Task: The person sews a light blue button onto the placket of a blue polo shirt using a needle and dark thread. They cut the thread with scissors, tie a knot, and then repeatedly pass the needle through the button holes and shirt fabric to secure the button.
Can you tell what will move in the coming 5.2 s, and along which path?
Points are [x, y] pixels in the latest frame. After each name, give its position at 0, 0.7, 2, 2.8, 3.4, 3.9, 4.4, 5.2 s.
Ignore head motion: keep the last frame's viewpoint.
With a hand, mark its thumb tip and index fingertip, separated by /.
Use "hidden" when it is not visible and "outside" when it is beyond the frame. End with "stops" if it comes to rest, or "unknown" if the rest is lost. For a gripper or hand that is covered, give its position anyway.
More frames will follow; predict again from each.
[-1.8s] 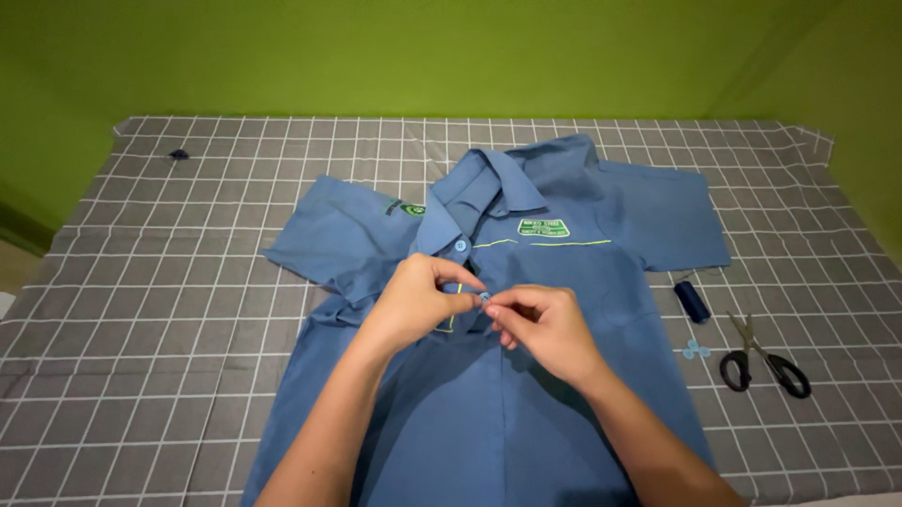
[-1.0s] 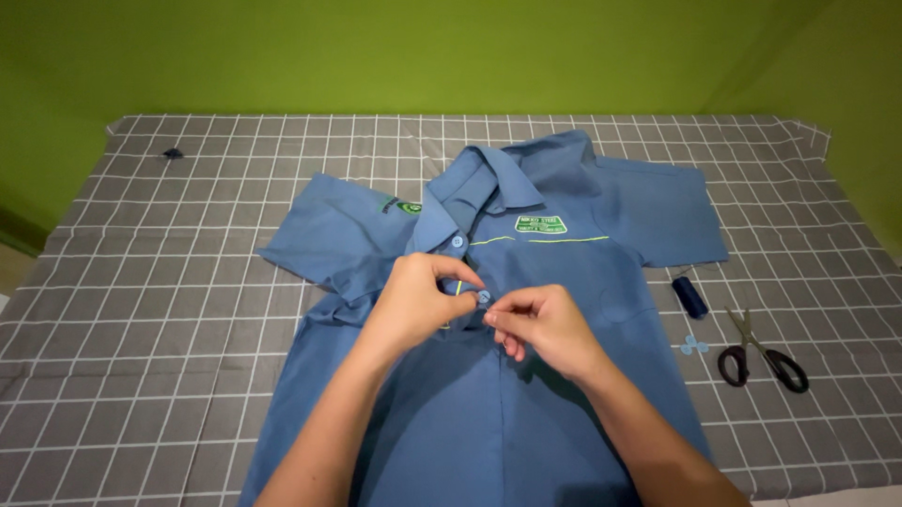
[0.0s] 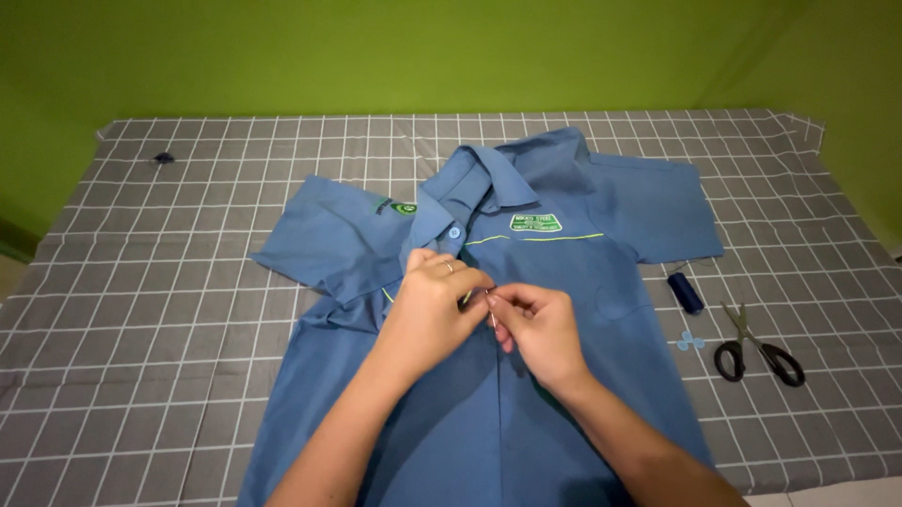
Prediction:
sewing needle with dark thread: [492, 310] [484, 292] [502, 286] [566, 237] [611, 216] [624, 222] [630, 221] [634, 219]
left hand: [487, 301]/[484, 291] [478, 291]/[481, 280] [495, 319]/[502, 304] stops
right hand: [492, 299]/[484, 304] [495, 311]/[485, 321] [509, 277]/[504, 285] [568, 236]/[559, 238] [612, 217]/[604, 221] [635, 212]/[628, 214] stops

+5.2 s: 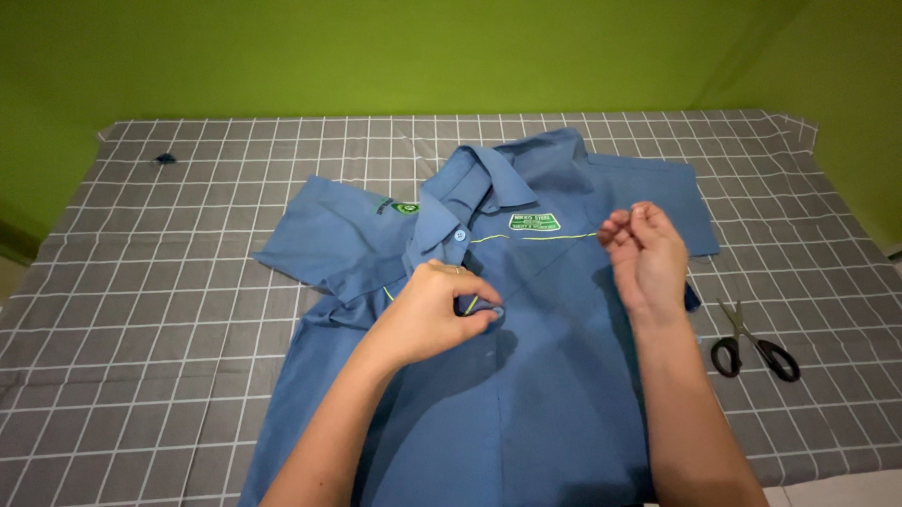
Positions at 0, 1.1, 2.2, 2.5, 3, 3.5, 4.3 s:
light blue button: [498, 311] [487, 302] stops
sewing needle with dark thread: [633, 215] [626, 213] [494, 291] stops
left hand: [492, 316]/[496, 302] [478, 305]/[480, 296] [476, 297]/[481, 287] stops
right hand: [640, 208]/[633, 209] [628, 207]/[625, 202] [498, 294]/[488, 287] [498, 295]/[490, 289] [499, 300]/[487, 295] [500, 299]/[492, 292] [497, 291]/[493, 277]

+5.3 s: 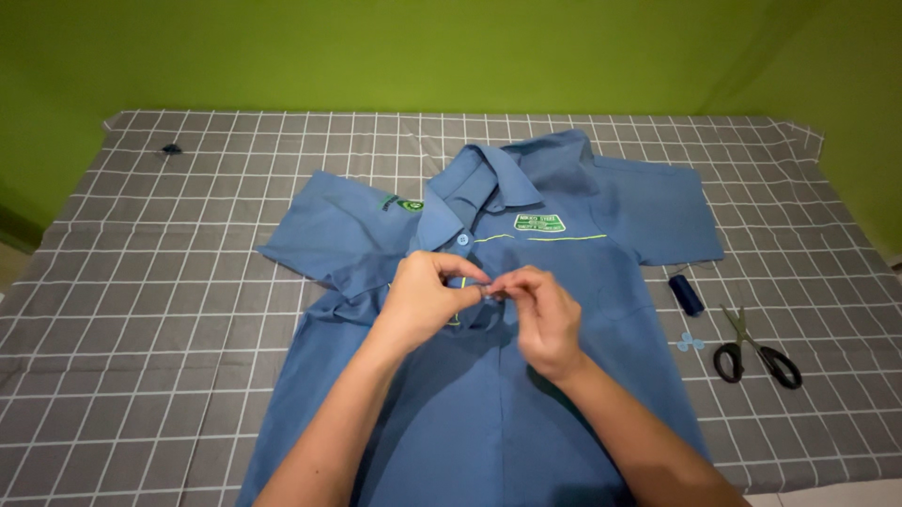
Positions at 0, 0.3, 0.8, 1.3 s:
sewing needle with dark thread: [493, 286] [512, 276] [570, 249] [636, 302]
right hand: [511, 284]/[508, 279] [524, 270]/[521, 266] [585, 251]/[574, 256] [646, 312]/[651, 314]

